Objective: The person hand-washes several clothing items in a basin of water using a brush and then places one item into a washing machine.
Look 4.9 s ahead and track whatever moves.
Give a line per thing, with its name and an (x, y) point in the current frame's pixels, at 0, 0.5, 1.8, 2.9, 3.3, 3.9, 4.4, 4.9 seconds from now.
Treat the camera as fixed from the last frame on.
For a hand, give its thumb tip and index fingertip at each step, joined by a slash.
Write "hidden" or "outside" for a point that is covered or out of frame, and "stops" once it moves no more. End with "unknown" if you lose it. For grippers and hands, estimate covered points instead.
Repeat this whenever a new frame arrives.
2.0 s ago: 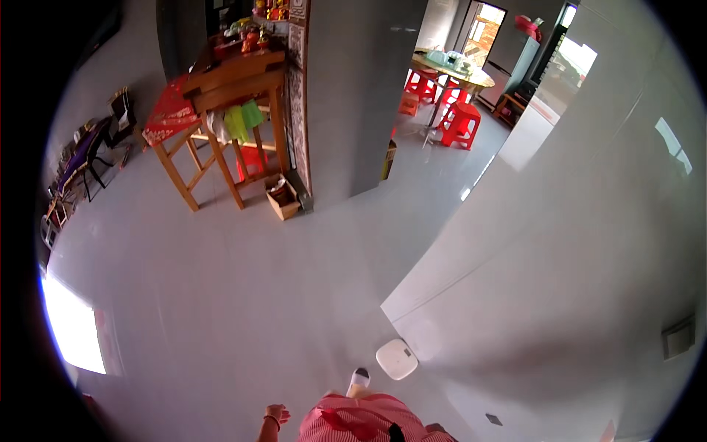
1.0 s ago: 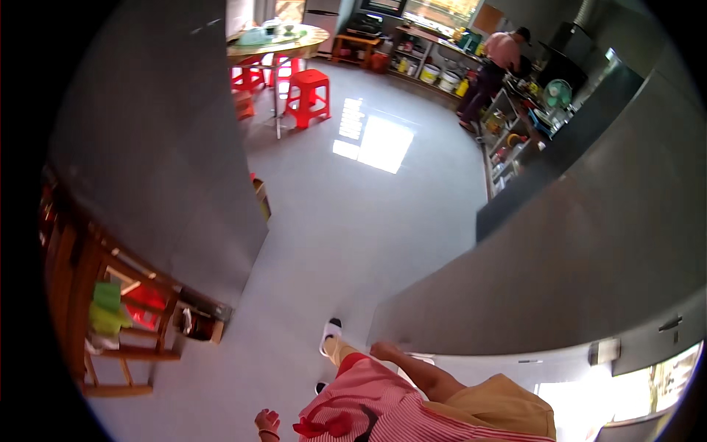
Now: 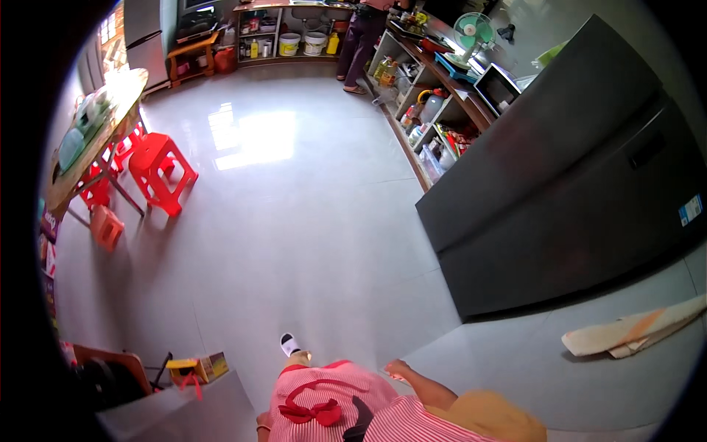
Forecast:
left hand: (268, 404)/(272, 405) (247, 286)/(250, 290) (291, 158)/(289, 162) (319, 209)/(317, 210) (348, 249)/(346, 248) (400, 410)/(395, 407) (425, 441)/(422, 441) (477, 434)/(474, 434)
right hand: (384, 368)/(386, 373) (377, 322)/(379, 326) (350, 222)/(348, 227) (247, 316)/(245, 314) (240, 318)/(239, 316) (270, 384)/(267, 380) outside outside

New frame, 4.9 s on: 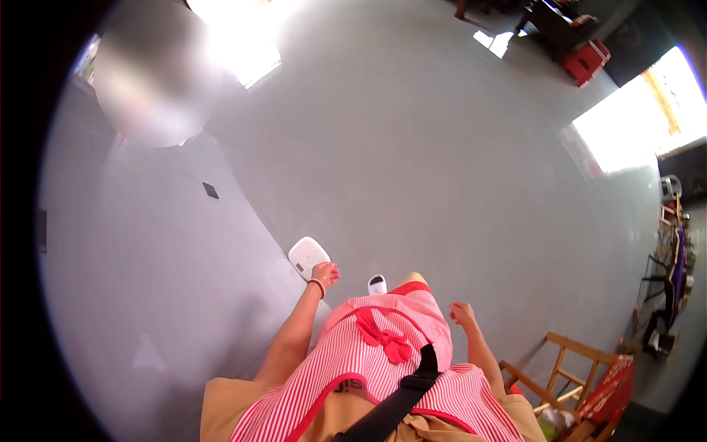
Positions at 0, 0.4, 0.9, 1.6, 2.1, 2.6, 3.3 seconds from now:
left hand: (333, 264)/(335, 266) (317, 252)/(319, 254) (309, 224)/(314, 229) (261, 113)/(265, 118) (245, 109)/(249, 111) (188, 85)/(190, 85) (166, 106)/(167, 107)
right hand: (449, 305)/(449, 307) (466, 236)/(467, 241) (354, 80)/(354, 84) (352, 58)/(355, 60) (254, 41)/(255, 43) (258, 38)/(262, 40) (174, 64)/(176, 65)

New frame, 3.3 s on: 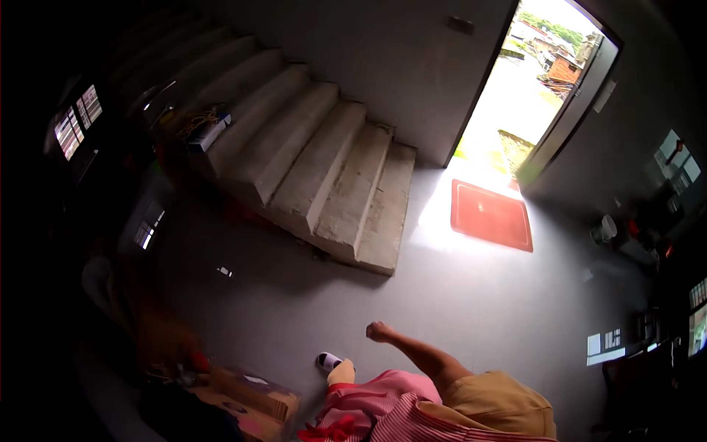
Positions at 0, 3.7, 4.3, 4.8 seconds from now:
left hand: (297, 399)/(298, 400) (97, 223)/(99, 224) (72, 202)/(72, 204) (76, 197)/(72, 198)
right hand: (367, 333)/(367, 335) (72, 135)/(69, 132) (93, 162)/(94, 161) (85, 158)/(86, 157)

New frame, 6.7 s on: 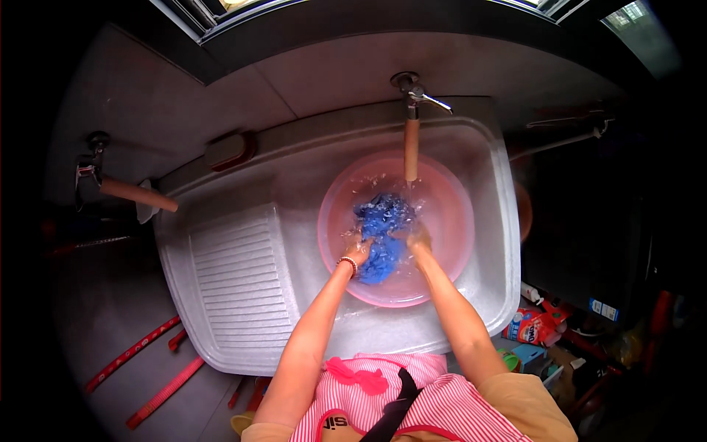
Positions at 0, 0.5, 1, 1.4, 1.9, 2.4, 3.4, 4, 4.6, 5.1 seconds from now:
blue garment: (381, 235) (398, 245) (382, 225) (393, 224) (382, 238) (386, 230) (381, 238) (400, 239) (393, 254) (395, 247)
left hand: (372, 238)/(358, 223) (346, 242)/(346, 228) (387, 267)/(384, 237) (384, 249)/(369, 233) (360, 221)/(380, 229) (368, 249)/(366, 241) (373, 237)/(391, 236) (397, 279)/(393, 270) (368, 227)/(364, 225) (350, 226)/(338, 225)
right hand: (398, 236)/(408, 220) (455, 260)/(462, 240) (419, 254)/(416, 225) (405, 242)/(428, 226) (339, 289)/(349, 269) (417, 237)/(434, 215) (345, 278)/(357, 273) (422, 215)/(431, 201) (410, 212)/(407, 213) (460, 223)/(460, 212)

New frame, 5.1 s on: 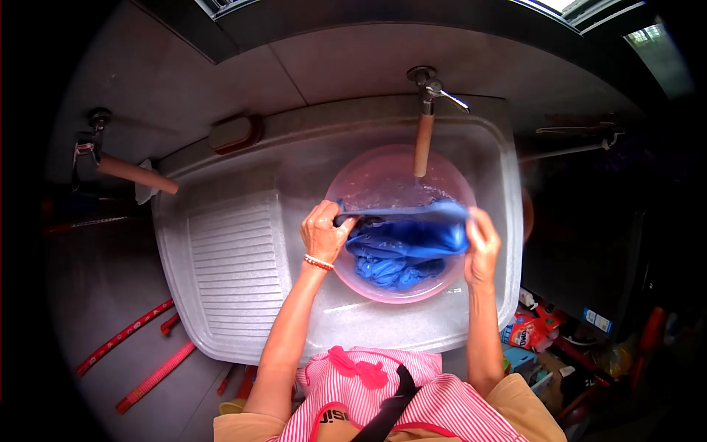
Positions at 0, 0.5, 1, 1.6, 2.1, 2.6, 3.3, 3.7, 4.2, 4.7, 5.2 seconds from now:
blue garment: (400, 243) (400, 245) (400, 245) (400, 241) (404, 244) (399, 242) (404, 239) (450, 275) (481, 370) (390, 222) (394, 215)
left hand: (356, 219)/(343, 217) (359, 231)/(355, 212) (365, 213)/(361, 207) (375, 215)/(356, 210) (365, 232)/(361, 216) (371, 215)/(364, 202) (367, 184)/(357, 183) outside unknown
right hand: (467, 224)/(468, 213) (415, 249)/(426, 219) (453, 219)/(455, 219) (415, 253)/(432, 219) (454, 237)/(450, 232) (406, 235)/(423, 216) (466, 222)/(465, 214) (687, 254)/(680, 211) unknown

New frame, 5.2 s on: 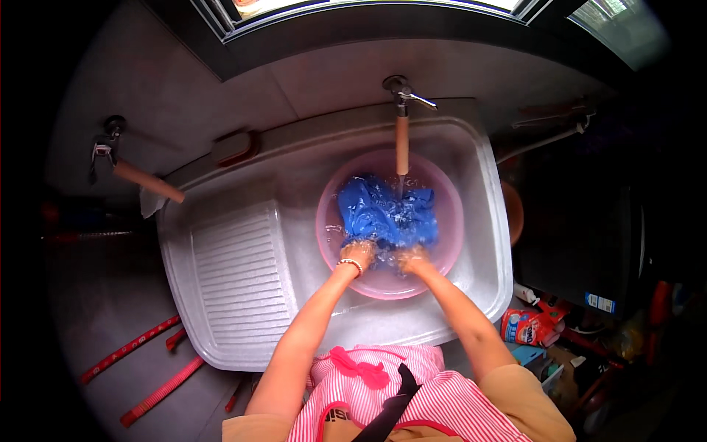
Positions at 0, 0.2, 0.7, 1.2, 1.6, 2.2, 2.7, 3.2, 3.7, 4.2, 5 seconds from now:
blue garment: (387, 218) (384, 227) (380, 230) (396, 266) (329, 222) (383, 234) (384, 238) (386, 258) (367, 284) (388, 248) (403, 266)
left hand: (371, 249)/(370, 248) (360, 238)/(360, 234) (364, 256)/(358, 238) (419, 271)/(398, 218) (342, 248)/(315, 181) (381, 255)/(377, 219) (378, 251)/(367, 234) (345, 232)/(390, 242) (357, 243)/(386, 247) (328, 246)/(398, 233) (407, 276)/(411, 259)
right hand: (394, 257)/(398, 253) (407, 248)/(406, 246) (390, 256)/(383, 248) (384, 258)/(404, 195) (363, 213)/(361, 206) (407, 242)/(401, 228) (413, 240)/(413, 226) (404, 303)/(388, 289) (387, 333)/(368, 321) (407, 240)/(382, 233) (401, 223)/(400, 222)

